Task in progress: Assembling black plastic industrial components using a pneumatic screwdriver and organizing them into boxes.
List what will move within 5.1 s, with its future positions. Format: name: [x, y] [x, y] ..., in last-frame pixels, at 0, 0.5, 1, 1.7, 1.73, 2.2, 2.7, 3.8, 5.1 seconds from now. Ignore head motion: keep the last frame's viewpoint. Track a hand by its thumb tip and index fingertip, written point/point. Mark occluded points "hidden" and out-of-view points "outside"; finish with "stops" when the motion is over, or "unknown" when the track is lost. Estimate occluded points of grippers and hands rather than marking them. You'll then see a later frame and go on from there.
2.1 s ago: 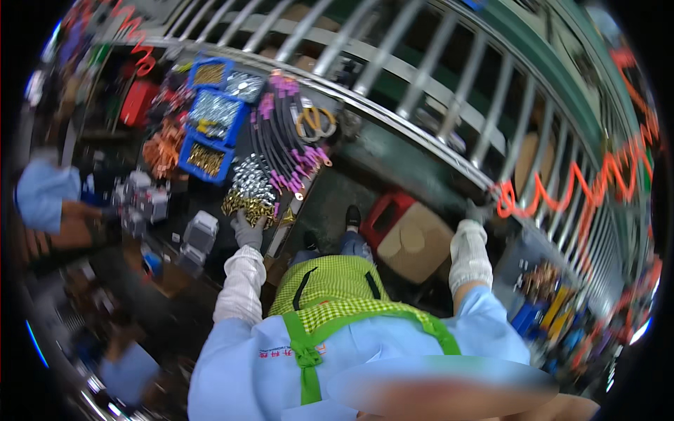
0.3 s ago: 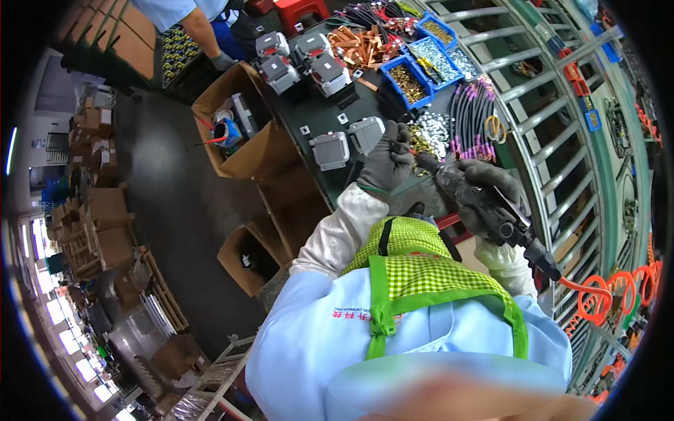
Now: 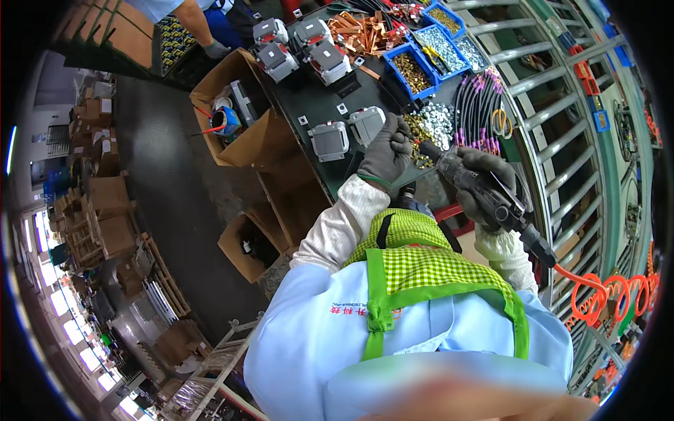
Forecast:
black pneumatic screwdriver: [489, 200] [507, 165] [536, 137] [452, 113] [443, 115] [405, 135] [390, 136] [492, 166] [426, 194]
black vented bracket: [394, 96] [394, 96] [369, 112] [325, 143] [325, 144] [332, 142] stops
left hand: [387, 116]/[398, 119] [403, 87]/[390, 86] [392, 80]/[379, 77] [309, 155]/[301, 154] [310, 155]/[302, 155] [320, 151]/[312, 151] [321, 149]/[313, 149] [411, 164]/[406, 157] [343, 166]/[350, 165]
right hand: [460, 201]/[477, 160] [480, 158]/[496, 123] [511, 131]/[529, 99] [421, 114]/[429, 69] [411, 119]/[418, 73] [373, 141]/[374, 107] [358, 142]/[356, 112] [461, 159]/[477, 127] [397, 202]/[395, 165]

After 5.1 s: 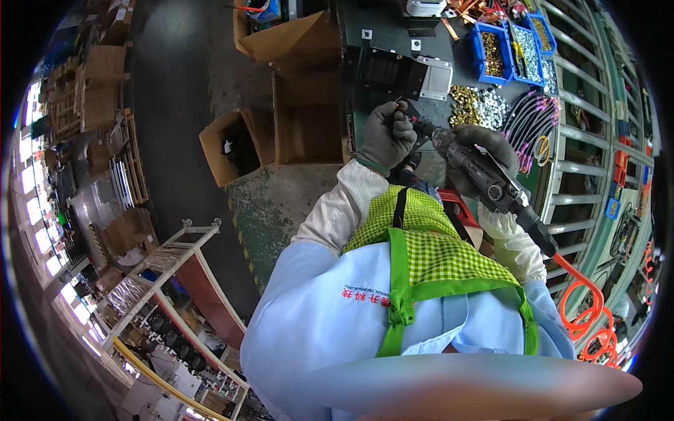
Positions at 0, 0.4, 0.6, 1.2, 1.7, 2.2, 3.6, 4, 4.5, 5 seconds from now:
black pneumatic screwdriver: [488, 181] [463, 162] [439, 142] [414, 126] [388, 132] [385, 129] [540, 227] [551, 222] [537, 215] [499, 186]
left hand: [392, 102]/[400, 104] [373, 99]/[380, 99] [372, 89]/[377, 90] [349, 83]/[352, 82] [362, 67]/[364, 74] [363, 65]/[364, 71] [436, 125]/[442, 120] [444, 122]/[445, 115] [412, 82]/[427, 87] [356, 45]/[375, 56]
right hand: [452, 172]/[470, 132] [425, 154]/[442, 116] [411, 134]/[425, 100] [387, 122]/[399, 90] [362, 122]/[364, 95] [362, 120]/[363, 97] [526, 212]/[544, 197] [535, 205]/[557, 188] [505, 191]/[547, 156] [449, 162]/[490, 114]

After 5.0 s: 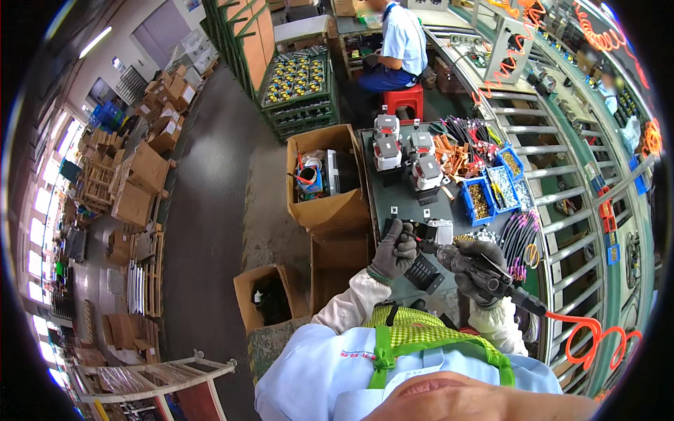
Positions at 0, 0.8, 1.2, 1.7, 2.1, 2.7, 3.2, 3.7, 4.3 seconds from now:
black pneumatic screwdriver: [487, 278] [489, 251] [475, 248] [454, 242] [447, 244] [405, 236] [410, 234] [451, 238] [474, 276]
black vented bracket: [414, 232] [414, 232] [408, 237] [406, 236] [408, 234] [390, 233] [391, 230] [405, 234] [410, 232]
left hand: [394, 220]/[407, 227] [403, 204]/[419, 213] [383, 235]/[373, 232] [401, 236]/[388, 230] [402, 237]/[391, 231] [392, 239]/[387, 231] [398, 236]/[388, 227] [385, 243]/[388, 237] [398, 230]/[407, 238]
right hand: [457, 276]/[473, 243] [462, 248]/[470, 217] [450, 249]/[456, 220] [429, 244]/[434, 220] [426, 241]/[430, 221] [399, 242]/[400, 221] [402, 239]/[403, 217] [425, 239]/[435, 217] [443, 270]/[455, 246]

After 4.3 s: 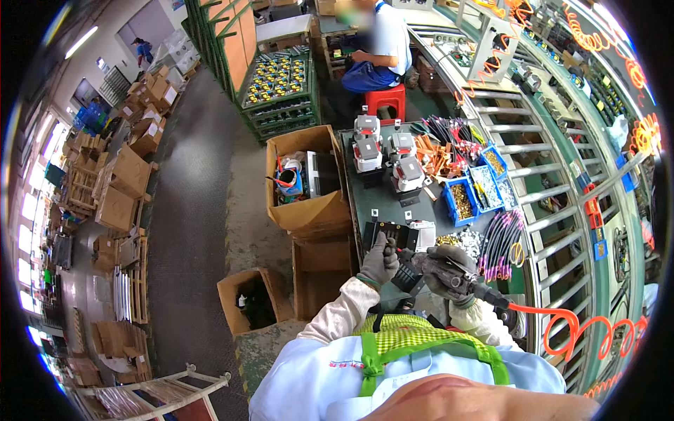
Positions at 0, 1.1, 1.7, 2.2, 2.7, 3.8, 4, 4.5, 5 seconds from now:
black pneumatic screwdriver: [457, 280] [473, 272] [466, 281] [451, 268] [423, 288] [459, 251] [450, 244] [454, 231] [453, 227]
black vented bracket: [392, 235] [393, 237] [398, 237] [398, 237] [398, 238] [406, 235] stops
left hand: [379, 233]/[389, 241] [379, 232]/[371, 214] [382, 230]/[375, 223] [382, 229]/[375, 224] [384, 229]/[377, 224] [401, 240]/[403, 220] stops
right hand: [425, 274]/[437, 250] [445, 268]/[460, 240] [440, 275]/[450, 253] [425, 264]/[433, 246] [405, 284]/[407, 266] [428, 246]/[438, 226] [421, 240]/[429, 220] [425, 233]/[436, 210] [423, 231]/[434, 209]

